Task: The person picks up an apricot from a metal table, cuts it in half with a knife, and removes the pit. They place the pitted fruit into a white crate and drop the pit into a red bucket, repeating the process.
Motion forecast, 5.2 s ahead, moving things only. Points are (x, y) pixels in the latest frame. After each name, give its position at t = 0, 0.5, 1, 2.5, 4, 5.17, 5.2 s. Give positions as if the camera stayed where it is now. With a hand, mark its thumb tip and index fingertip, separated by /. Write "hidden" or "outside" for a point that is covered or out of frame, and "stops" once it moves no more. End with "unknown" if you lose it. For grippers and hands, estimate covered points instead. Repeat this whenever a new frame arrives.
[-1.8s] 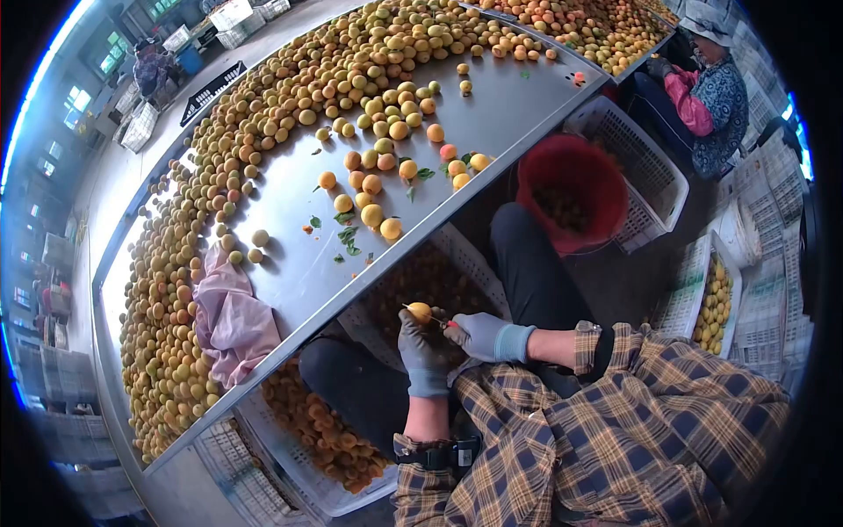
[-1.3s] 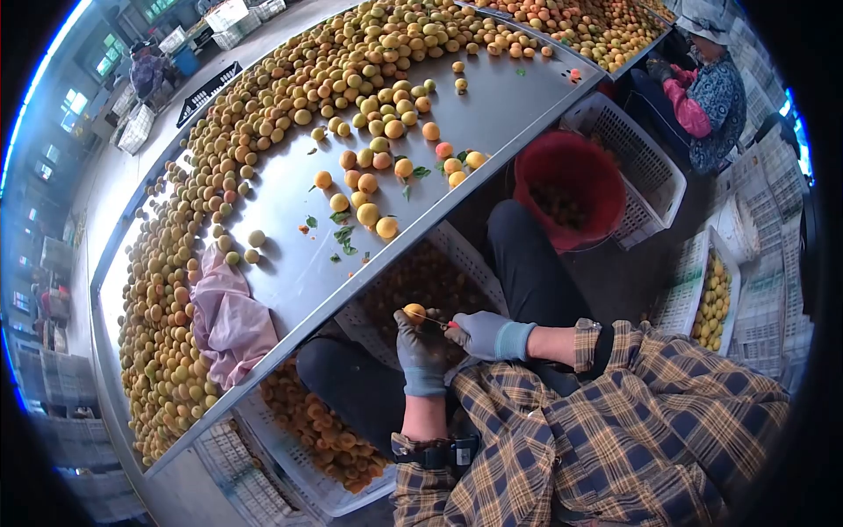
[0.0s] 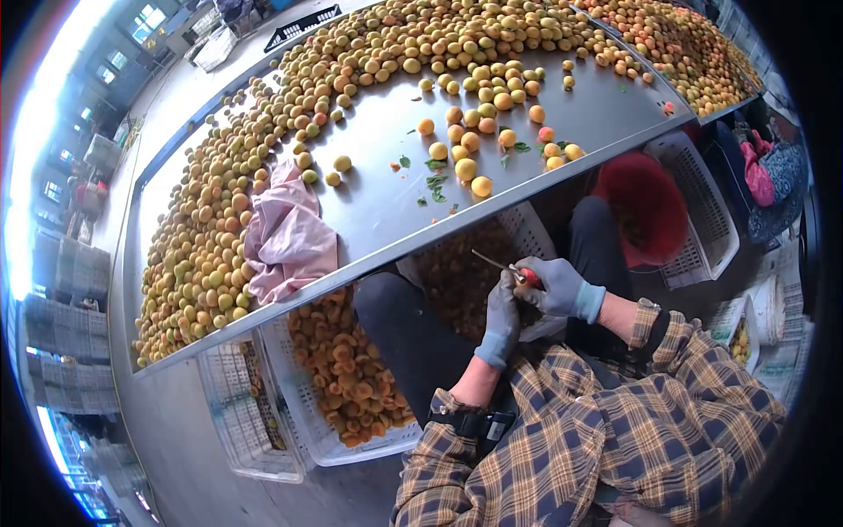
red-handled knife: (511, 270) (556, 213) (566, 215) (499, 275) (552, 239) (536, 280) (535, 280)
yellow-orange apricot: (481, 186) (481, 186) (481, 186) (481, 186) (524, 266) (507, 266) (507, 266)
left hand: (503, 272)/(525, 276) (484, 270)/(506, 254) (509, 274)/(527, 262) (498, 280)/(509, 268) (538, 269)/(524, 244) (511, 267)/(506, 250) (511, 267)/(507, 251)
right hand: (518, 293)/(519, 270) (554, 224)/(529, 231) (546, 227)/(526, 229) (508, 292)/(511, 279) (547, 262)/(543, 249) (542, 292)/(542, 296) (542, 292)/(541, 296)

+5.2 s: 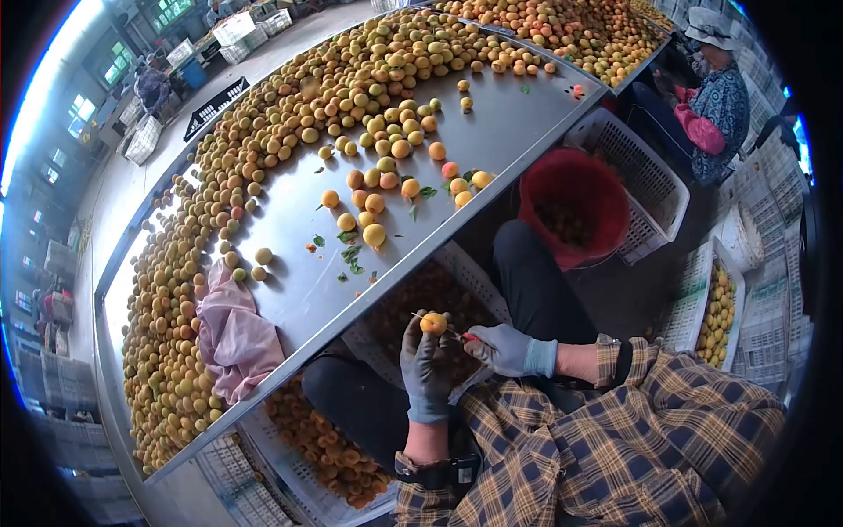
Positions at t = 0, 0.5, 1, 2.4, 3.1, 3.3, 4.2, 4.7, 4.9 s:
red-handled knife: (458, 335) (459, 337) (463, 336) (453, 335) (440, 337) (446, 342) (439, 320) (457, 307) (454, 303)
yellow-orange apricot: (433, 323) (437, 328) (415, 321) (484, 327) (423, 331) (424, 334) (452, 332) (428, 337) (432, 336)
left hand: (429, 330)/(425, 313) (433, 333)/(433, 317) (728, 28)/(716, 21) (556, 218)/(567, 203) (403, 332)/(427, 323) (403, 333)/(433, 327) (439, 330)/(462, 321) (405, 333)/(434, 317) (408, 334)/(433, 314)
right hand: (466, 347)/(471, 346) (464, 348)/(470, 348) (465, 349)/(467, 351) (456, 350)/(460, 353) (444, 351)/(454, 350) (451, 352)/(462, 349) (455, 349)/(447, 318) (451, 332)/(438, 322) (447, 323)/(432, 308)

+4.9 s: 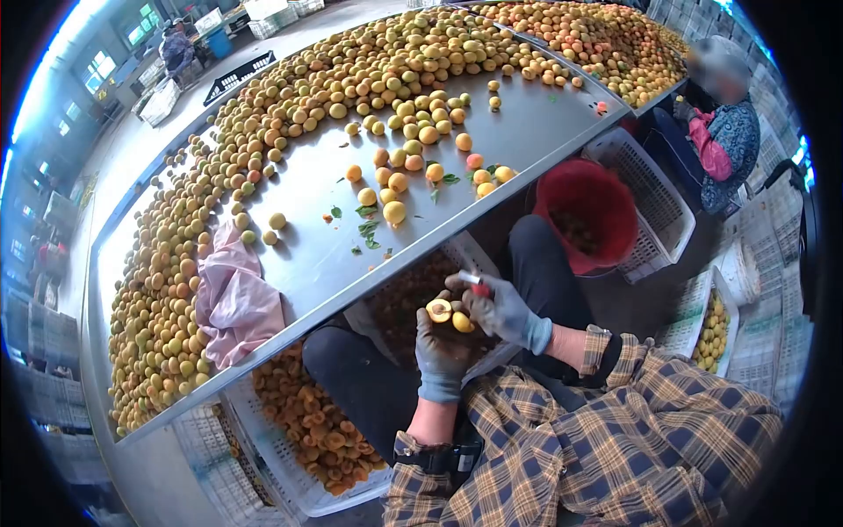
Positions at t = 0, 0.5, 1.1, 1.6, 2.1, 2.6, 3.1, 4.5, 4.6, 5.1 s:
red-handled knife: (476, 281) (514, 248) (497, 236) (484, 253) (467, 271) (482, 270) (478, 316) (461, 307) (458, 308) (466, 316)
yellow-orange apricot: (447, 314) (477, 323) (476, 338) (414, 330) hidden hidden hidden hidden hidden hidden
large yellow apricot: (394, 212) (394, 212) (394, 212) (394, 212) (394, 212) (427, 257) (442, 301) (442, 300) (439, 298) (453, 298)
left hand: (420, 312)/(448, 294) (451, 313)/(482, 307) (451, 317)/(480, 313) (423, 327)/(397, 312) (382, 224)/(368, 218) (431, 255)/(421, 237) (438, 305)/(433, 278) (432, 299)/(448, 293) (426, 298)/(445, 293) (449, 298)/(456, 285)
right hand: (467, 298)/(452, 284) (481, 265)/(473, 267) (478, 248)/(475, 268) (487, 262)/(476, 267) (471, 286)/(464, 289) (487, 281)/(480, 288) (484, 326)/(483, 337) (463, 315)/(468, 321) stops

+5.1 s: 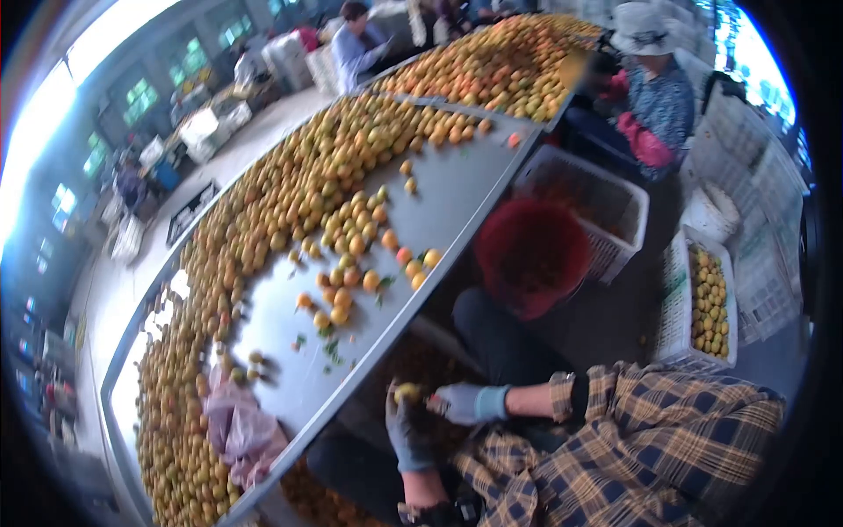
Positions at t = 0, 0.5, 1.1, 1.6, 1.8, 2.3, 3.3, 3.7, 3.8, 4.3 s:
red-handled knife: (429, 401) (426, 404) (427, 399) (422, 401) (414, 388) (411, 394) (408, 355) (415, 366) (416, 350) (420, 357)
large yellow apricot: (408, 393) (402, 397) (408, 397) (405, 398) (412, 397) (425, 397) (414, 405) (423, 414) (429, 410) (418, 403)
left hand: (401, 396)/(407, 382) (388, 400)/(411, 390) (386, 399)/(417, 388) (383, 400)/(410, 390) (394, 396)/(423, 384) (411, 392)/(435, 386) (394, 405)/(416, 391) (414, 406)/(428, 395) (417, 407)/(430, 395) (401, 398)/(421, 384)
right hand: (429, 406)/(437, 406) (424, 409)/(433, 410) (428, 409)/(439, 404) (425, 412)/(438, 402) (422, 409)/(423, 386) (421, 413)/(415, 394) (393, 374)/(387, 381) (395, 380)/(400, 390) (398, 368)/(402, 381) (406, 374)/(411, 381)

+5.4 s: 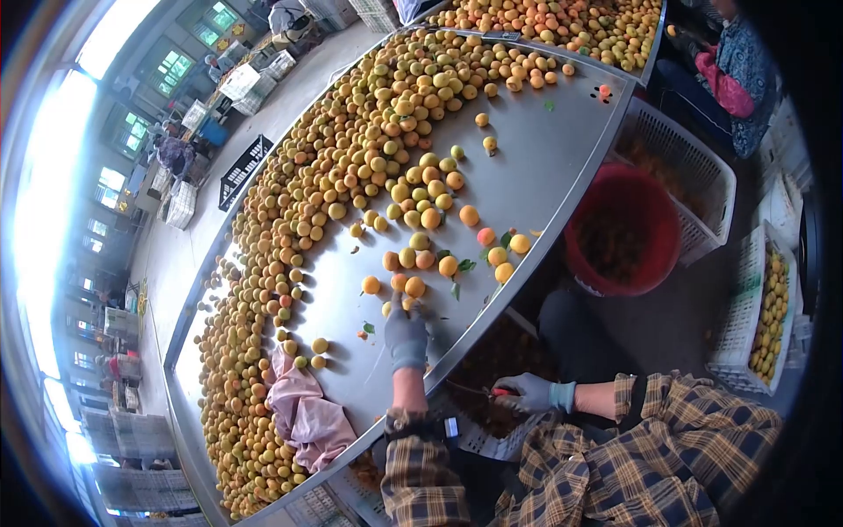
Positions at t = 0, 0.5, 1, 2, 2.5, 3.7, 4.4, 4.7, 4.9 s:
red-handled knife: (487, 393) (506, 368) (499, 386) (502, 420) (498, 411) hidden hidden (482, 417) (480, 416)
small yellow apricot: (408, 303) (421, 360) (490, 407) (475, 412) (478, 406) (463, 404) (456, 423) (470, 409) (471, 413)
left hand: (413, 307)/(400, 299) (428, 366)/(419, 350) (500, 420)/(481, 399) (468, 425)/(474, 402) (470, 418)/(477, 399) (455, 412)/(468, 409) (453, 432)/(459, 425) (452, 419)/(468, 406) (455, 423)/(468, 412)
right hand: (496, 402)/(494, 396) (508, 383)/(505, 384) (497, 412)/(505, 403) (509, 430)/(511, 433) (499, 423)/(507, 422) (490, 426)/(497, 434) (491, 450)/(485, 447) (488, 431)/(494, 423) (481, 428)/(496, 429)

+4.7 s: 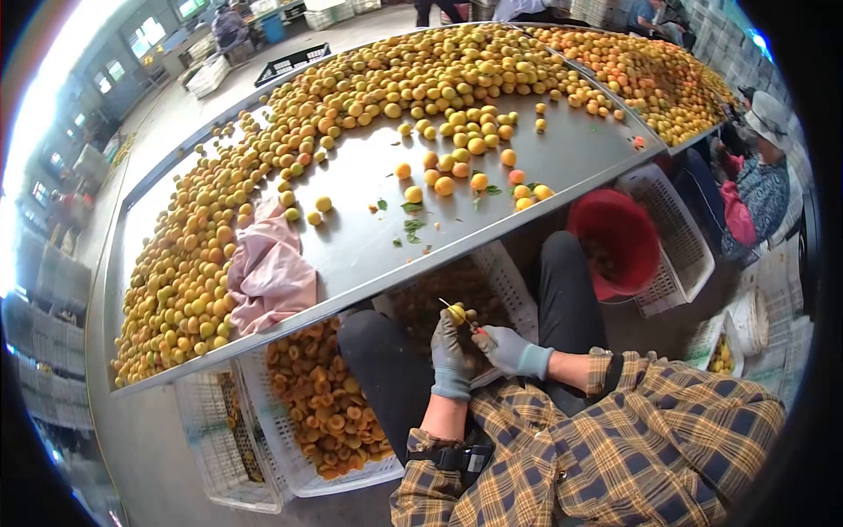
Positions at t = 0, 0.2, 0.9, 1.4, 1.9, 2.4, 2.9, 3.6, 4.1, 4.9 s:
red-handled knife: (469, 323) (468, 320) (476, 330) (479, 335) (478, 320) (479, 319) (479, 313) (464, 309) (495, 288) (489, 327)
small yellow apricot: (454, 315) (457, 317) (460, 316) (457, 320) (464, 314) (467, 315) (488, 326) (467, 323) (477, 314) (473, 318)
left hand: (439, 313)/(458, 307) (444, 315)/(458, 311) (447, 313)/(468, 311) (443, 313)/(468, 311) (453, 306)/(470, 313) (453, 308)/(470, 309) (471, 313)/(497, 312) (448, 316)/(472, 318) (462, 309)/(483, 306) (457, 313)/(471, 309)
right hand: (473, 337)/(475, 338) (468, 330)/(474, 345) (477, 338)/(484, 344) (479, 341)/(486, 347) (478, 325)/(480, 352) (483, 324)/(489, 351) (488, 333)/(486, 307) (463, 328)/(470, 319) (497, 313)/(490, 304) (489, 344)/(494, 352)

